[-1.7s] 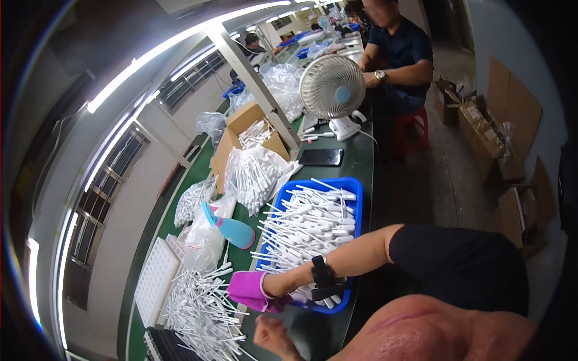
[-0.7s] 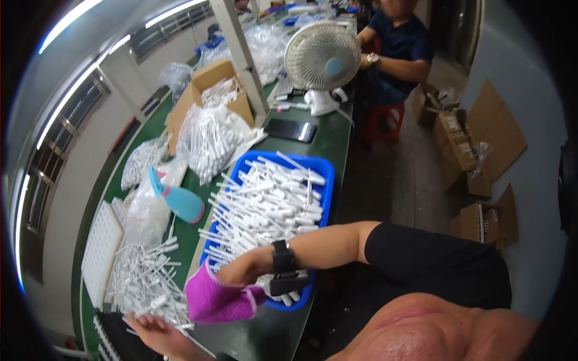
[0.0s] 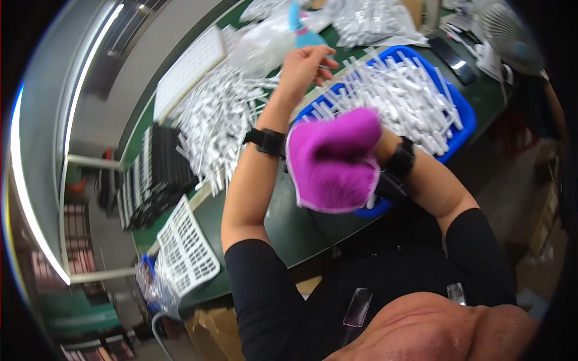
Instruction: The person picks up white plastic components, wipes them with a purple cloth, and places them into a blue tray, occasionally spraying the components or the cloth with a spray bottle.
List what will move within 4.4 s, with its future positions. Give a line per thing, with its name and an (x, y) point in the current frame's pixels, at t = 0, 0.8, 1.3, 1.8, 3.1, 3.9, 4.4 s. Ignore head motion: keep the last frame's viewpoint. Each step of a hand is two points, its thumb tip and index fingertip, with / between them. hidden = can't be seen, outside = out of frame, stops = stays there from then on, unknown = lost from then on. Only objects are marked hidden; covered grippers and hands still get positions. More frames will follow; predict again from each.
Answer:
purple cloth: (334, 161) (315, 108) (302, 123) (304, 113) (313, 144) (304, 143) (318, 184)
white plastic stem component: hidden (238, 130) (240, 136) (237, 142) hidden (245, 141) hidden
left hand: (324, 50)/(330, 56) (246, 127)/(249, 122) (246, 163)/(252, 154) (242, 165)/(247, 156) (292, 133)/(304, 133) (213, 135)/(223, 132) (362, 60)/(368, 69)
right hand: (320, 141)/(304, 139) (327, 76)/(301, 99) (314, 92)/(285, 113) (311, 87)/(285, 92) (309, 153)/(304, 156) (302, 150)/(299, 159) (321, 185)/(297, 182)

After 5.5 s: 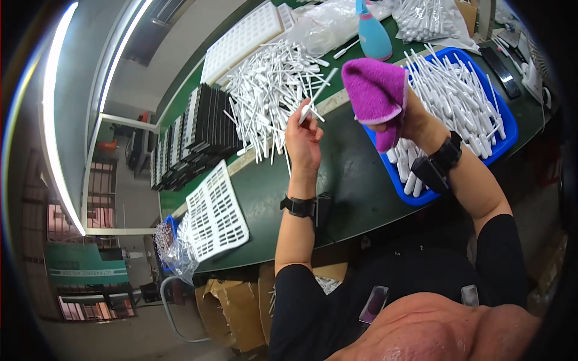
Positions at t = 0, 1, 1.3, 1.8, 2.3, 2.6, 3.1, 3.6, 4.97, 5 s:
purple cloth: (376, 96) (371, 99) (368, 95) (381, 79) (348, 141) (351, 131) (387, 90) (376, 149) (391, 91) (388, 89)
white plastic stem component: (316, 96) (302, 119) (303, 112) (385, 125) (326, 122) (298, 131) (325, 89) (393, 68) hidden hidden
left hand: (297, 111)/(306, 104) (301, 130)/(305, 123) (305, 127)/(309, 119) (384, 138)/(393, 145) (313, 119)/(330, 122) (261, 127)/(276, 123) (298, 87)/(310, 91) (388, 47)/(385, 51) (339, 134)/(346, 134) (338, 135)/(346, 135)
right hand: (388, 76)/(358, 90) (384, 73)/(357, 82) (374, 66)/(355, 77) (385, 54)/(376, 74) (348, 131)/(338, 138) (353, 141)/(339, 138) (389, 100)/(380, 104) (365, 148)/(349, 157) (387, 69)/(376, 87) (385, 70)/(374, 87)

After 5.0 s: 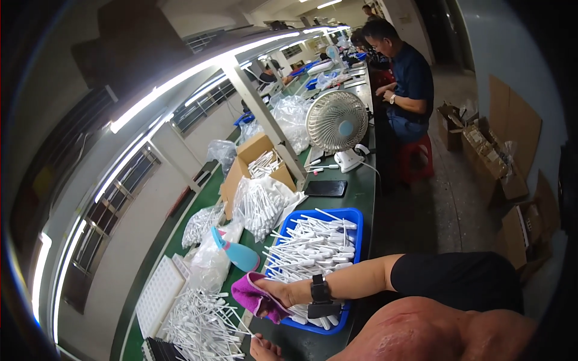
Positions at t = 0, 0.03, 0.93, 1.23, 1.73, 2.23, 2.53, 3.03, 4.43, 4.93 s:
purple cloth: (256, 295) (254, 295) (250, 299) (246, 291) (292, 302) (272, 308) (287, 329) (260, 327) (250, 308) (250, 306)
white plastic stem component: (246, 327) (244, 327) (236, 342) (235, 332) (259, 224) hidden hidden hidden hidden hidden
white plastic stem component: hidden hidden hidden hidden hidden hidden hidden (219, 320) (235, 340) (235, 340)
left hand: (257, 337)/(262, 334) (256, 338)/(261, 334) (242, 351)/(251, 347) (240, 341)/(249, 339) (253, 228)/(267, 233) (220, 234)/(224, 234) (212, 322)/(211, 322) (219, 322)/(218, 326) (241, 343)/(236, 336) (240, 343)/(237, 335)
right hand: (244, 285)/(246, 300) (244, 286)/(245, 301) (245, 280)/(233, 291) (244, 270)/(233, 284) (284, 294)/(272, 306) (280, 308)/(261, 311) (274, 333)/(261, 337) (250, 317)/(243, 322) (243, 289)/(235, 303) (244, 287)/(235, 301)

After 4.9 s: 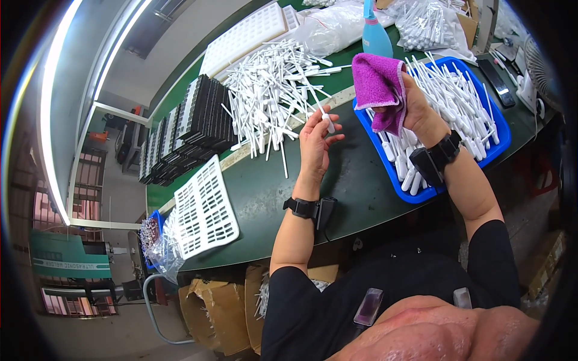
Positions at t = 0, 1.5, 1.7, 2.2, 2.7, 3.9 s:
purple cloth: (379, 89) (373, 124) (371, 128) (384, 68) (388, 101) (400, 74)
white plastic stem component: (322, 112) (342, 99) (319, 114) (339, 69) (414, 52) hidden
left hand: (326, 119)/(328, 108) (337, 89)/(345, 90) (323, 93)/(328, 93) (319, 58)/(328, 62) (397, 37)/(398, 44) (320, 78)/(322, 74)
right hand: (392, 65)/(368, 71) (371, 116)/(363, 125) (365, 122)/(359, 129) (387, 66)/(374, 67) (396, 66)/(378, 62) (415, 49)/(389, 49)

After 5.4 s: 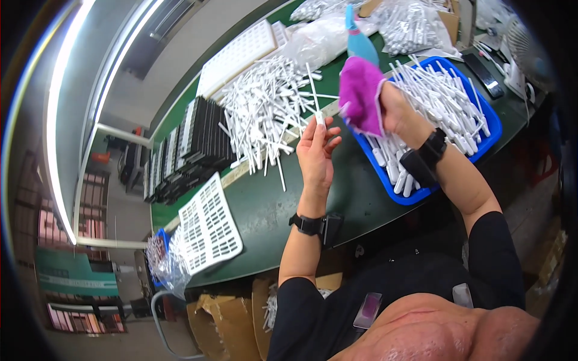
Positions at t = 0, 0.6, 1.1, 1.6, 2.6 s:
purple cloth: (361, 94) (380, 83) (355, 124) (389, 89) (381, 83)
white plastic stem component: (315, 97) (382, 122) (328, 97) (379, 64) hidden
left hand: (318, 123)/(323, 118) (377, 126)/(386, 131) (323, 87)/(336, 95) (343, 64)/(349, 65) (314, 76)/(318, 71)
right hand: (363, 73)/(345, 79) (376, 64)/(364, 70) (346, 111)/(332, 113) (385, 61)/(374, 64) (389, 58)/(372, 59)

